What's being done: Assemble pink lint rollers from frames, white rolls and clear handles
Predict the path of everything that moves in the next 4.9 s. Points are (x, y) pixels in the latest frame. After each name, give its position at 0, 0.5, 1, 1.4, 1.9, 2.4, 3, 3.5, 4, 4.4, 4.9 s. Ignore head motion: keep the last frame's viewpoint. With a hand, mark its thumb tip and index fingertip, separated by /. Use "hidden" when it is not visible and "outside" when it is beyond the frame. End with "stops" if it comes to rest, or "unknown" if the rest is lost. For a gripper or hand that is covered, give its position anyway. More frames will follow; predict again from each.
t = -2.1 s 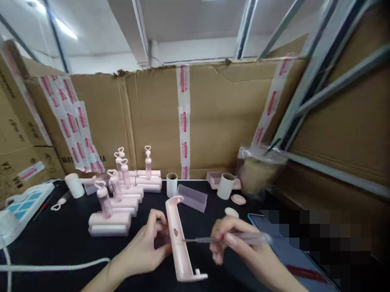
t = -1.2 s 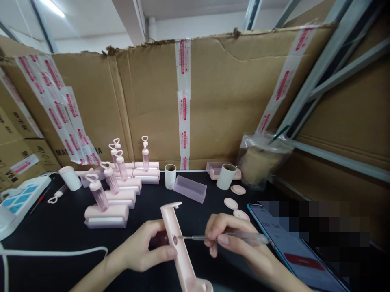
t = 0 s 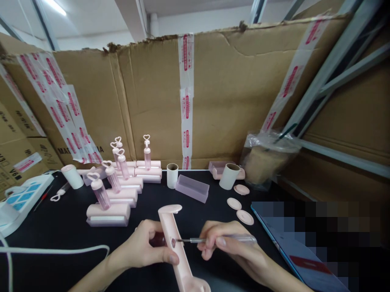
pink roller frame: (179, 250) (177, 250) (177, 250) (176, 232) (185, 219) (193, 212) (200, 204) stops
clear handle with heart loop: (158, 240) (157, 240) (157, 240) (151, 230) (169, 227) (168, 212) (179, 199) stops
clear-handled screwdriver: (222, 239) (220, 239) (218, 239) (230, 235) (206, 260) (209, 223) hidden hidden (237, 233) stops
pink roller frame: (148, 172) (148, 172) (148, 172) (148, 172) (148, 172) (148, 172) (148, 172) (148, 172) (148, 172) (148, 171) (158, 176)
clear handle with heart loop: (147, 156) (147, 156) (147, 156) (147, 156) (147, 156) (147, 156) (147, 156) (147, 156) (147, 156) (148, 157) (174, 196)
translucent purple cover: (148, 179) (148, 179) (148, 179) (148, 179) (148, 179) (148, 179) (148, 179) (148, 179) (148, 179) (147, 180) (151, 187)
left hand: (179, 261)/(173, 248) (180, 262)/(173, 252) (179, 263)/(176, 252) (176, 242)/(176, 231) (186, 224)/(183, 217) (173, 216)/(183, 211) (179, 209)/(186, 195) (167, 225)/(174, 207) (168, 227)/(174, 215) (170, 227)/(174, 218) (149, 197)/(175, 198)
right hand: (216, 239)/(208, 249) (215, 237)/(209, 254) (213, 235)/(209, 251) (231, 228)/(221, 238) (185, 242)/(189, 243) (210, 217)/(204, 214) (208, 202)/(205, 196) unknown

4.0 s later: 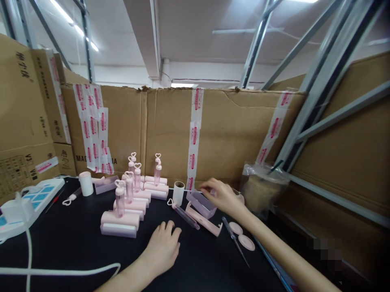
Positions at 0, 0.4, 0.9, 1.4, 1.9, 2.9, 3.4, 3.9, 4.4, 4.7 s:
pink roller frame: (156, 188) (156, 187) (173, 191) (193, 253) (172, 245) (176, 231) (184, 231) (176, 269) outside outside
clear handle with heart loop: (157, 174) (158, 173) (188, 208) (175, 254) (161, 242) (164, 235) (183, 260) (188, 284) hidden hidden
translucent purple cover: (157, 195) (156, 195) (169, 198) (207, 260) (228, 201) (204, 197) stops
white lint roll: hidden hidden hidden (210, 257) (188, 245) (189, 227) (184, 217) (183, 242) (189, 264) (190, 274)
left hand: (176, 242)/(181, 232) (178, 243)/(181, 235) (170, 206)/(187, 211) (181, 253)/(184, 253) (166, 245)/(166, 246) (174, 236)/(176, 230) (184, 234)/(175, 248) (198, 259)/(186, 241) (200, 287)/(195, 267) outside/(204, 278)
right hand: (203, 189)/(200, 188) (158, 173)/(158, 170) (185, 205)/(178, 197) (218, 248)/(215, 213) (243, 191)/(235, 182) (204, 188)/(202, 187) (201, 222)/(199, 217) (195, 246)/(190, 237) (204, 279)/(206, 258) outside/(206, 267)

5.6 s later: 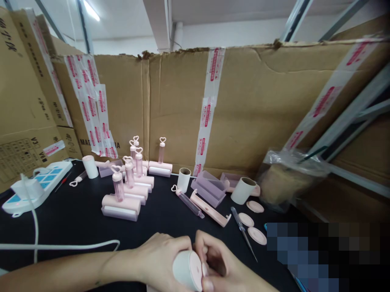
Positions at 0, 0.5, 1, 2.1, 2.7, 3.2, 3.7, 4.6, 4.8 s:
pink roller frame: (175, 262) (183, 251) stops
white lint roll: (185, 269) (166, 207) (182, 221) (179, 224) (171, 213) (181, 213) (184, 219) (169, 170) (172, 169)
pink round end cap: (196, 270) (167, 192) (192, 223) (243, 202) (252, 210) stops
pink round end cap: hidden hidden hidden hidden hidden (200, 225) (207, 231) (238, 202) (234, 203)
left hand: outside/(194, 260) (175, 210)/(166, 194) (180, 226)/(187, 209) (182, 231)/(184, 209) (176, 218)/(173, 200) (170, 207)/(167, 196) (173, 214)/(169, 205) (176, 170)/(166, 158) (177, 169)/(170, 160)
right hand: (207, 289)/(206, 258) (202, 234)/(205, 228) (201, 233)/(196, 214) (245, 208)/(245, 207) (254, 210)/(248, 210) (200, 225)/(193, 213) (208, 232)/(201, 219) (237, 201)/(240, 204) (234, 203)/(233, 204)

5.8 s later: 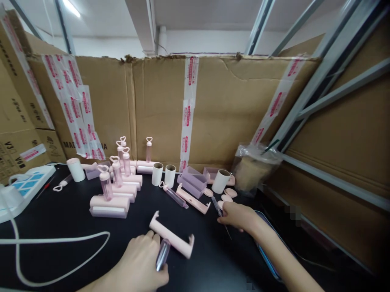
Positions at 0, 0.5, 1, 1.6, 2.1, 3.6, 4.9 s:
clear-handled screwdriver: (220, 214) (239, 198) (224, 216) (212, 214) (211, 214) (236, 214) (206, 231)
pink roller frame: (172, 236) (179, 230) (183, 234) (179, 237) (179, 234) (176, 223) (199, 225)
clear handle with heart loop: (162, 256) (163, 225) (163, 229) (160, 232) (160, 231) (157, 225) (171, 202)
left hand: (162, 262)/(160, 252) (168, 231)/(170, 225) (179, 244)/(179, 232) (178, 246)/(175, 237) (177, 242)/(173, 235) (178, 230)/(173, 219) (170, 213)/(177, 205)
right hand: (221, 218)/(226, 219) (225, 204)/(230, 205) (202, 218)/(200, 218) (196, 217)/(195, 221) (195, 216)/(194, 219) (211, 212)/(204, 208) (213, 224)/(207, 229)

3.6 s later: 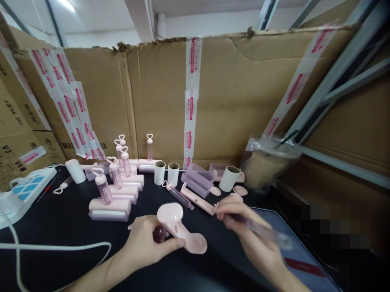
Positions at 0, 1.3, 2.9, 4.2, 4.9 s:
clear-handled screwdriver: (253, 226) (214, 238) (258, 200) stops
pink roller frame: (180, 230) (207, 235) (208, 231) stops
clear handle with heart loop: (159, 234) (174, 205) (169, 200) stops
pink roller frame with clear handle: (109, 205) (109, 205) (109, 205) (158, 219) (174, 245)
translucent purple cover: (108, 216) (108, 216) (108, 216) (169, 225) (196, 252)
white lint roll: (108, 214) (108, 214) (108, 214) (169, 219) (192, 249)
left hand: (182, 239)/(176, 225) (174, 217)/(181, 207) (175, 228)/(174, 227) unknown
right hand: (221, 220)/(212, 217) (223, 230)/(216, 236) unknown

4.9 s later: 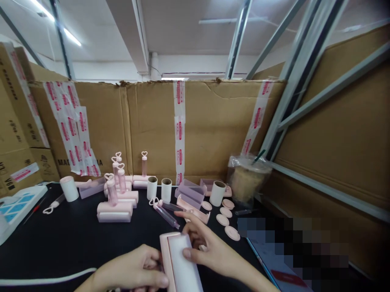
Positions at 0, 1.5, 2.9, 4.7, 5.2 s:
pink roller frame with clear handle: (167, 261) (162, 233) hidden hidden (165, 276)
translucent purple cover: (187, 264) (192, 184) stops
white lint roll: (184, 264) (166, 218) (171, 289) outside (173, 246)
left hand: (171, 279)/(170, 280) (165, 246)/(170, 241) outside/(173, 288) outside (185, 267)/(176, 245)
right hand: (185, 252)/(176, 215) (186, 229)/(184, 215) outside/(182, 277) unknown

